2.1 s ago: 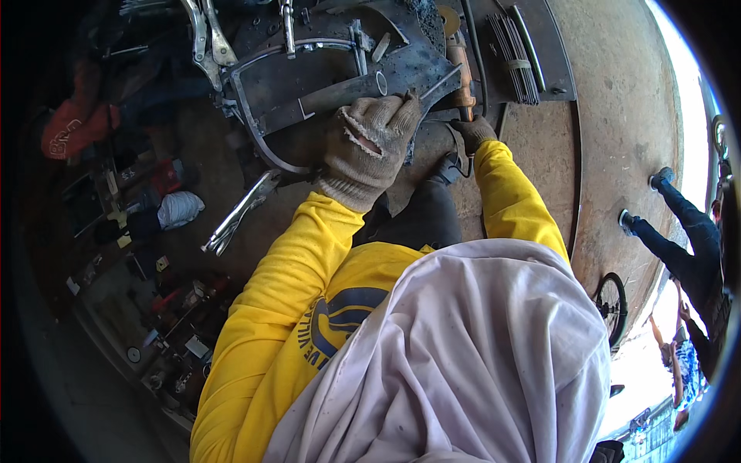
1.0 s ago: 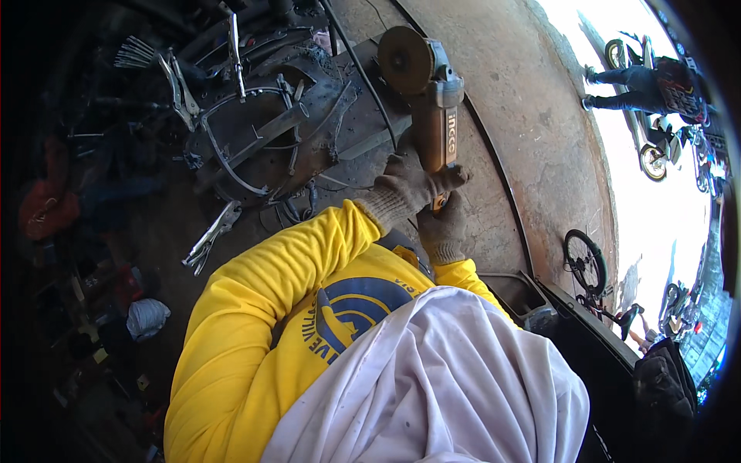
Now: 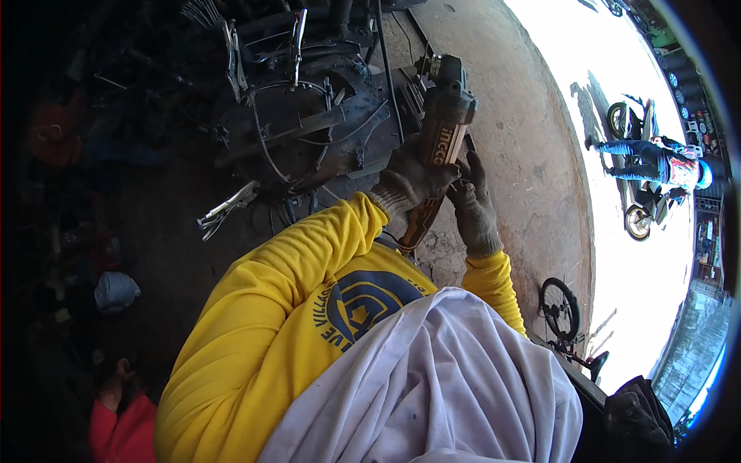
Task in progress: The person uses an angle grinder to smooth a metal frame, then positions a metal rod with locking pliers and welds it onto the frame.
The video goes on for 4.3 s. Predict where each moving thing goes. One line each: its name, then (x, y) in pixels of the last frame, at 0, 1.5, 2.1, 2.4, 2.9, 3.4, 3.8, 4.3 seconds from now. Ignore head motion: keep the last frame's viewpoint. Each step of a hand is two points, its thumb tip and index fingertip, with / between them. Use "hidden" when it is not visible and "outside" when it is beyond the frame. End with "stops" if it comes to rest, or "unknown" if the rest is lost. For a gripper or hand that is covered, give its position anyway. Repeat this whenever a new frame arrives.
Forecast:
orange angle grinder: (440, 139) (452, 124) (460, 151) (458, 157) (444, 158) (436, 158) stops
left hand: (459, 172)/(444, 143) (468, 171)/(460, 140) (361, 139)/(363, 128) (378, 126)/(374, 110) (363, 131)/(359, 126) (356, 131)/(359, 122) stops
right hand: (467, 186)/(468, 154) (434, 130)/(439, 116) (454, 151)/(453, 136) (449, 159)/(452, 144) (430, 167)/(434, 154) (422, 169)/(424, 154) stops

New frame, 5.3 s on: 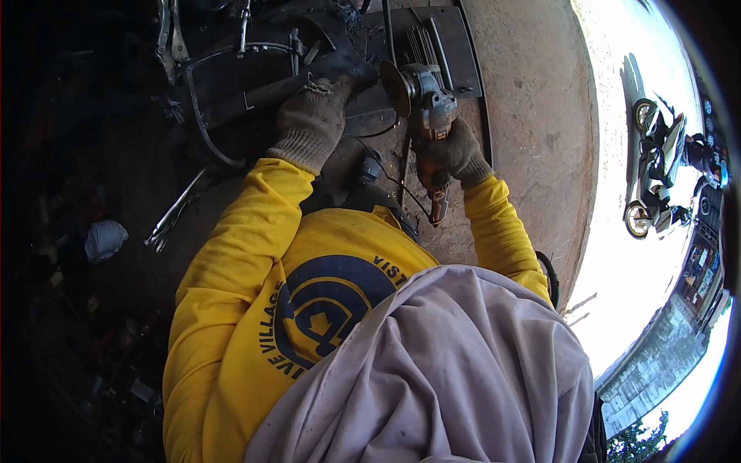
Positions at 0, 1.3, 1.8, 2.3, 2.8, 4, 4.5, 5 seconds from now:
right hand: (415, 146)/(419, 120) (417, 146)/(423, 120) (416, 144)/(420, 120) (416, 142)/(420, 122) (415, 142)/(419, 119) (416, 146)/(420, 122) (416, 136)/(421, 122) (419, 149)/(421, 137)

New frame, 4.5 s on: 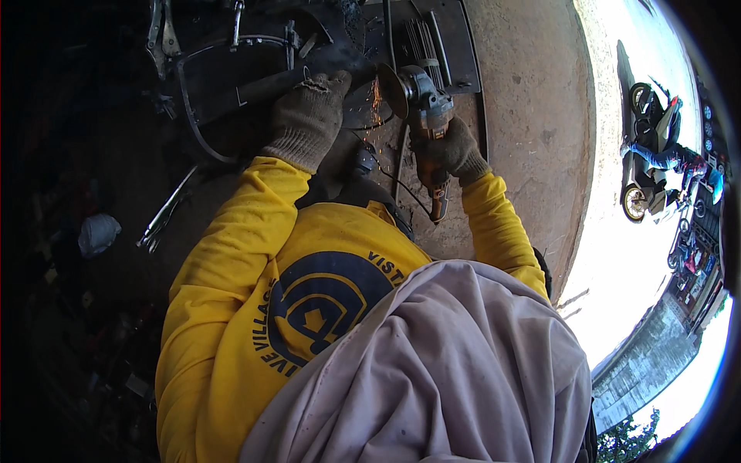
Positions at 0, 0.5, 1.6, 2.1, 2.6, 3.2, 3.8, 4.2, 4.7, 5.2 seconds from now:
orange angle grinder: (431, 133) (432, 141) (452, 144) (482, 136) (483, 159) (469, 155) (462, 150) (430, 147) (426, 147) (425, 149)
short curved metal rod: (353, 75) (352, 78) (375, 113) (350, 110) (311, 108) (288, 107) (329, 61) (332, 65) (330, 71) (326, 71)
left hand: (331, 95)/(339, 80) (339, 90)/(337, 81) (374, 130)/(370, 116) (422, 198)/(427, 180) (260, 33)/(262, 34) (239, 27)/(235, 42) outside/(275, 3) (283, 1)/(289, 11) (281, 4)/(289, 23) (291, 4)/(284, 31)
right hand: (412, 134)/(418, 119) (416, 146)/(417, 134) (437, 146)/(443, 127) (502, 134)/(487, 100) (499, 152)/(499, 123) (463, 154)/(467, 130) (435, 159)/(456, 129) (399, 165)/(437, 125) (397, 166)/(434, 125) (394, 172)/(428, 130)

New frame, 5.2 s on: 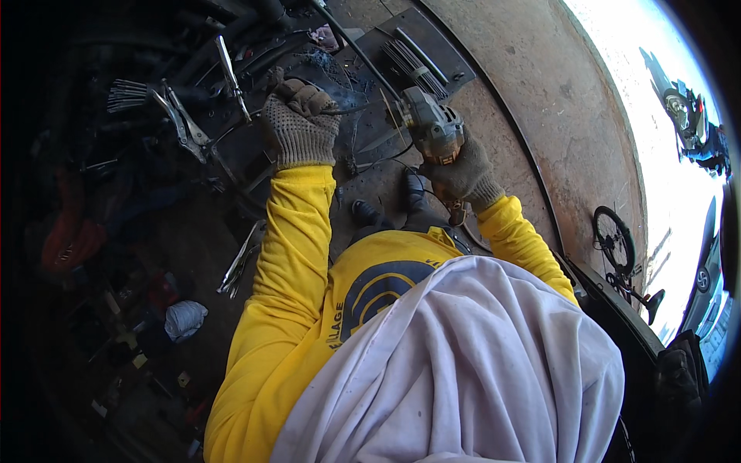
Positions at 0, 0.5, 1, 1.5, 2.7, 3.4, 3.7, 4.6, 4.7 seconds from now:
orange angle grinder: (439, 142) (441, 145) (441, 141) (462, 136) (421, 174) (387, 148) (392, 169) (402, 153) (401, 157)
short curved metal rod: (326, 112) (328, 112) (325, 113) (348, 130) hidden hidden hidden (309, 302) (285, 306)
left hand: (274, 74)/(279, 96) (273, 76)/(276, 98) (282, 83)/(285, 99) (308, 81)/(314, 93) (411, 239)/(414, 232) (401, 218)/(389, 209) (399, 208)/(380, 200) (293, 294)/(289, 284) (275, 299)/(270, 291)
right hand: (421, 172)/(436, 125) (420, 174)/(438, 125) (420, 169)/(441, 123) (438, 160)/(457, 121) (423, 168)/(412, 150) (362, 162)/(390, 151) (363, 133)/(393, 115) (365, 121)/(388, 101) (375, 132)/(397, 110)

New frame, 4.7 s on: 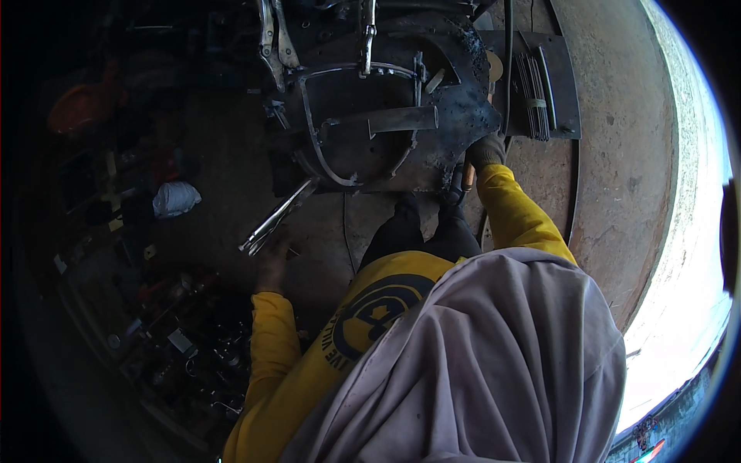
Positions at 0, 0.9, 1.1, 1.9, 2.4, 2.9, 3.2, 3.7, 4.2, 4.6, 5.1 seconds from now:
short curved metal rod: (292, 251) (286, 130) (307, 153) (342, 173) (345, 177) (348, 170) (345, 171) (343, 173) (352, 168) (343, 165) (352, 167)
left hand: (285, 242)/(283, 229) (277, 139)/(285, 118) (285, 151)/(295, 135) (327, 157)/(350, 164) (327, 159)/(350, 167) (330, 152)/(354, 160) (331, 155)/(353, 162) (333, 160)/(352, 165) (332, 161)/(352, 164) (326, 180)/(350, 186) (326, 152)/(352, 166)
right hand: (461, 125)/(491, 116) (333, 182)/(327, 160) (338, 181)/(338, 162) (438, 266)/(450, 260) (437, 255)/(449, 249) (434, 253)/(446, 247) (433, 254)/(444, 247) (431, 250)/(441, 244) (357, 189)/(369, 177) stops

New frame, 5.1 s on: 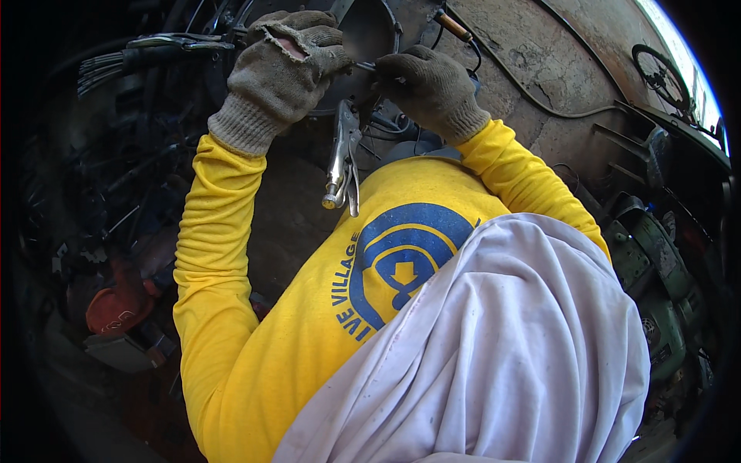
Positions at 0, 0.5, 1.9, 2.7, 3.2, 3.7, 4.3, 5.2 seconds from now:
left hand: (323, 71)/(354, 50) (334, 71)/(355, 49) (332, 76)/(353, 55) (329, 76)/(352, 55) (329, 76)/(351, 55) (335, 76)/(357, 57) (361, 69)/(363, 61) (355, 71)/(362, 58)
right hand: (384, 83)/(383, 62) (473, 94)/(478, 79) (463, 91)/(467, 77) (463, 91)/(467, 78) (465, 89)/(468, 78) (462, 70)/(466, 56) unknown

